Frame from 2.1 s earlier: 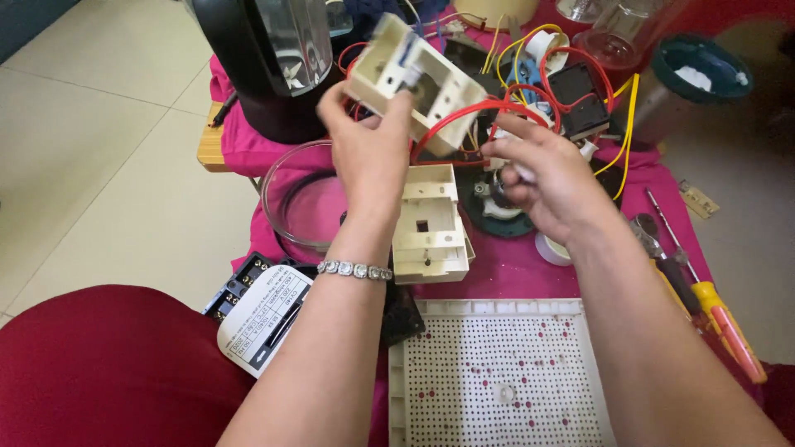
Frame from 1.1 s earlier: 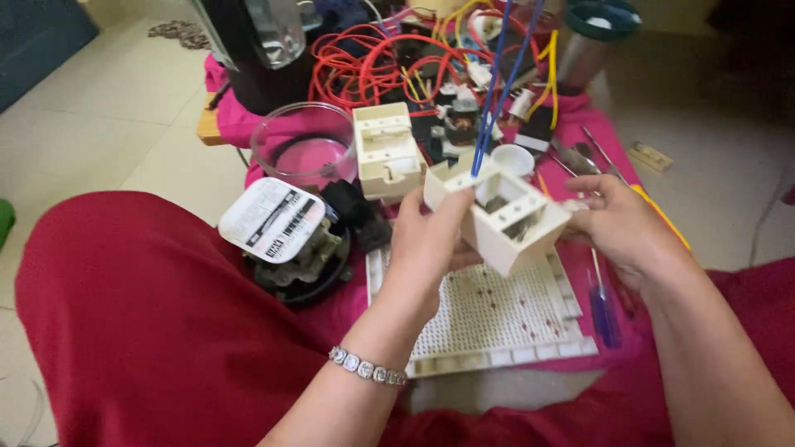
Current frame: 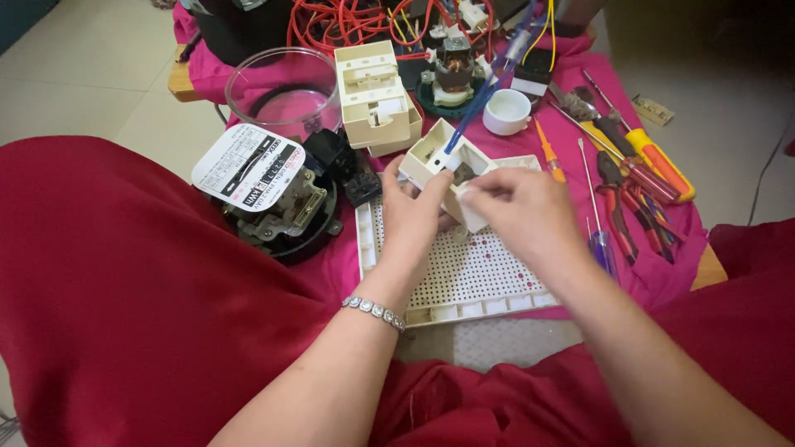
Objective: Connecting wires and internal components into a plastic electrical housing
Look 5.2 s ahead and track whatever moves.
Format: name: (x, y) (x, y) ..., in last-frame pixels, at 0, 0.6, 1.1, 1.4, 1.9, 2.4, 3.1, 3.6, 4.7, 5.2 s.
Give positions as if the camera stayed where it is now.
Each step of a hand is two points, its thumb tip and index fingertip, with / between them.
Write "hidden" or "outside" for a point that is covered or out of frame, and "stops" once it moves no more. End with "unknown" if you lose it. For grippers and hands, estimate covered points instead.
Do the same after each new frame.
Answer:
cream plastic outlet housing with blue wires: (450, 171) (450, 172) (458, 171) (472, 178) (482, 184) (483, 173) (472, 172) (486, 174) (477, 165) (474, 171)
small white cleaning wad: (465, 192) (471, 190) (486, 173) hidden hidden hidden hidden (523, 144) (522, 122) (510, 119)
left hand: (451, 170)/(402, 161) (447, 170)/(401, 155) (453, 170)/(411, 154) (470, 179)/(427, 152) (478, 191)/(439, 155) (475, 195)/(446, 137) (468, 205)/(451, 146) (461, 204)/(449, 148) (429, 167)/(453, 173) (431, 171)/(463, 176)
right hand: (470, 198)/(472, 189) (476, 193)/(479, 186) (491, 177)/(492, 170) (494, 163)/(495, 154) (510, 160)/(506, 145) (522, 150)/(516, 144) (483, 154)/(489, 142) (526, 151)/(530, 143) (533, 130)/(523, 120) (524, 127)/(511, 115)

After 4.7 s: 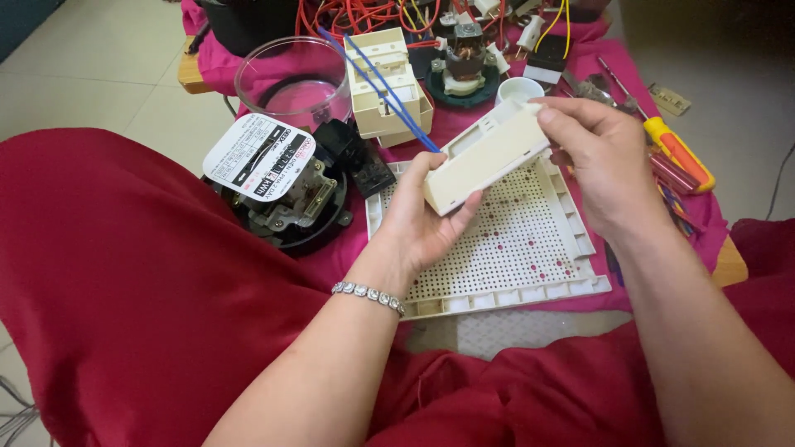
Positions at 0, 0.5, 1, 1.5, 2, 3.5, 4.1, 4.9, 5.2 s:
cream plastic outlet housing with blue wires: (487, 155) (484, 162) (484, 151) (478, 146) (495, 146) (489, 152) (474, 137) (469, 129) (463, 127)
small white cleaning wad: (534, 109) (522, 106) (540, 111) (537, 117) (558, 126) (542, 120) (514, 140) (489, 162) (480, 160)
left hand: (439, 158)/(462, 164) (441, 163)/(473, 167) (439, 157)/(477, 158) (431, 151)/(462, 154) (459, 147)/(473, 146) (437, 136)/(459, 152) (482, 160)/(435, 115) (482, 156)/(430, 113) (473, 144)/(424, 117)
right hand: (546, 117)/(535, 107) (537, 114)/(524, 101) (558, 114)/(546, 104) (549, 123)/(537, 109) (568, 127)/(566, 120) (538, 137)/(542, 122) (517, 148)/(516, 136) (501, 159)/(501, 150) (492, 164)/(493, 155)

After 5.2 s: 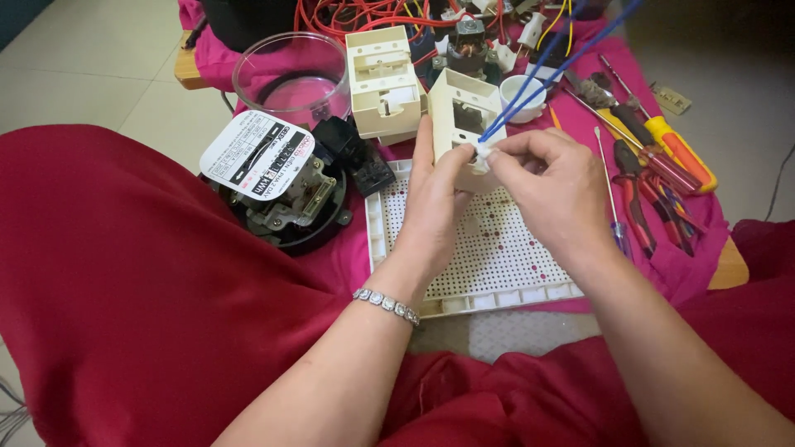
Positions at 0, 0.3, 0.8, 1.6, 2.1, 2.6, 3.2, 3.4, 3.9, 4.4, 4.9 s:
cream plastic outlet housing with blue wires: (465, 124) (476, 118) (474, 110) (497, 147) (527, 174) (528, 172) (534, 161) (517, 144) (499, 143) (505, 151) (488, 154)
small white cleaning wad: (482, 158) (489, 139) (510, 126) (555, 114) (581, 107) (575, 116) (567, 116) (565, 116) (557, 116) (569, 115) (499, 154)
left hand: (475, 142)/(425, 114) (484, 146)/(436, 114) (458, 117)/(422, 97) (462, 146)/(470, 119) (504, 182)/(519, 142) (505, 182)/(520, 141) (482, 155)/(512, 121) (442, 139)/(473, 133) (435, 142)/(469, 144) (442, 150)/(483, 156) (444, 158)/(491, 157)
right hand: (494, 161)/(495, 153) (498, 152)/(498, 138) (535, 132)/(526, 116) (545, 136)/(540, 126) (597, 111)/(592, 100) (585, 115)/(570, 123) (582, 119)/(561, 120) (580, 112)/(553, 110) (571, 113)/(570, 99) (581, 110)/(578, 103) (515, 163)/(508, 149)

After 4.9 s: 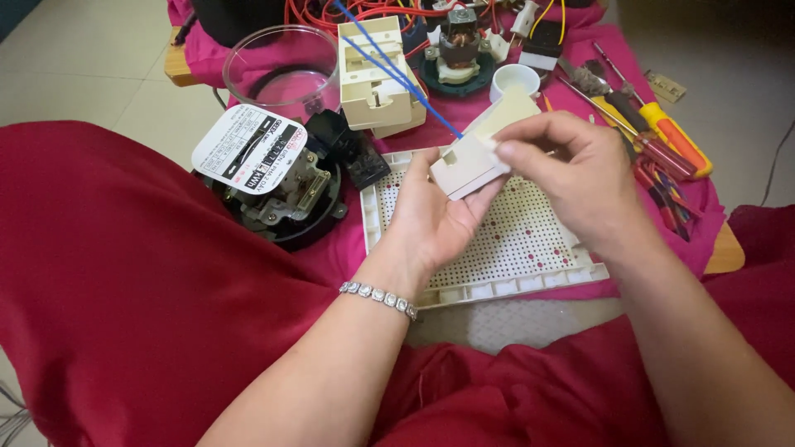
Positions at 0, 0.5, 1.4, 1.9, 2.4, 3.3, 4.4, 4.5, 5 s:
cream plastic outlet housing with blue wires: (482, 147) (498, 129) (468, 147) (473, 142) (471, 148) (478, 146) (488, 138) (491, 135) (493, 131)
small white cleaning wad: (492, 145) (561, 118) hidden hidden (495, 125) (520, 156) (524, 144) (531, 141) (530, 128)
left hand: (438, 151)/(485, 149) (461, 132)/(490, 134) (432, 122)/(504, 148) (422, 124)/(501, 151) (421, 140)/(485, 133) (444, 124)/(503, 139) (454, 126)/(510, 150) (458, 125)/(513, 152) (451, 135)/(494, 147)
right hand: (509, 155)/(502, 140) (576, 108)/(574, 98) (473, 161)/(477, 144) (474, 162)/(478, 155) (504, 132)/(505, 123) (464, 176)/(477, 109) (473, 176)/(495, 100) (476, 168)/(501, 91) (489, 170)/(521, 64)

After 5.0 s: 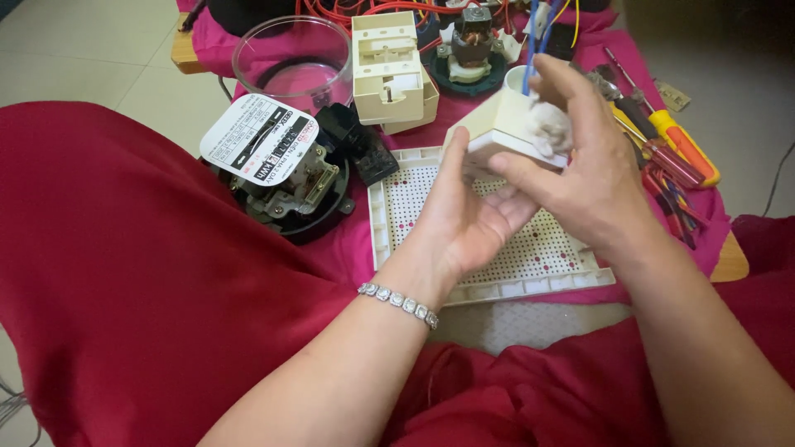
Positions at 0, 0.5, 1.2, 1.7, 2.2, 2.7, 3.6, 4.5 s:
cream plastic outlet housing with blue wires: (507, 129) (483, 131) (482, 131) (479, 130) (474, 127) (483, 127) (476, 128) (479, 139)
small white cleaning wad: (548, 127) (509, 120) (519, 111) (508, 114) (515, 118) (530, 109) (530, 118) (532, 131)
left hand: (464, 131)/(505, 146) (458, 130)/(492, 142) (459, 132)/(502, 141) (460, 134)/(502, 145) (435, 133)/(478, 137) (440, 130)/(484, 141) (471, 135)/(444, 143) (450, 131)/(419, 149)
right hand: (503, 168)/(542, 60) (516, 136)/(513, 110) (526, 133)/(525, 107) (516, 135)/(515, 113) (521, 134)/(520, 117) (548, 119)/(547, 105) (530, 135)/(532, 115) (551, 143)/(535, 123)

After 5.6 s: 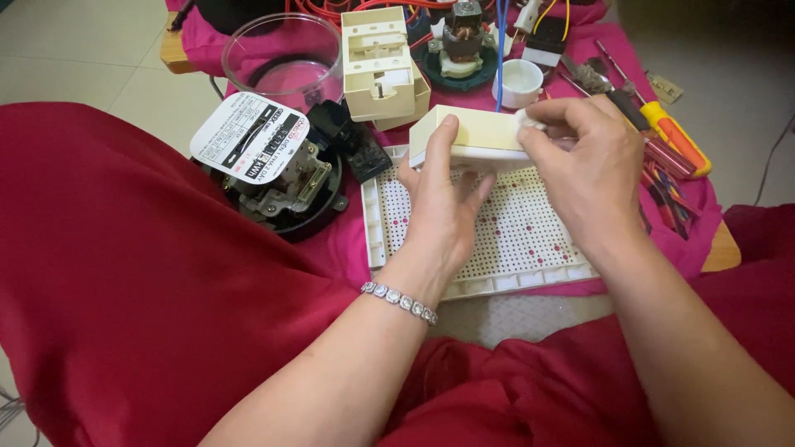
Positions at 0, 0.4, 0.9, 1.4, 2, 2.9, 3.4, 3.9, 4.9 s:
cream plastic outlet housing with blue wires: (476, 137) (454, 139) (468, 141) (485, 143) (480, 137) (486, 124) (495, 121) (514, 122) (528, 138)
small white cleaning wad: (528, 122) (489, 125) (510, 122) (537, 124) (535, 129) (577, 119) (578, 119) (601, 109) (597, 97)
left hand: (451, 130)/(422, 142) (475, 134)/(447, 136) (484, 120)/(422, 149) (486, 121)/(420, 143) (437, 113)/(416, 146) (432, 114)/(436, 119) (432, 111)/(443, 110) (492, 119)/(434, 83) (520, 175)/(498, 115)
right hand: (528, 134)/(533, 113) (488, 139)/(484, 120) (512, 135)/(515, 123) (547, 136)/(546, 123) (543, 146)/(540, 130) (597, 123)/(595, 91) (531, 158)/(549, 78) (563, 136)/(573, 78) (596, 100)/(602, 88)

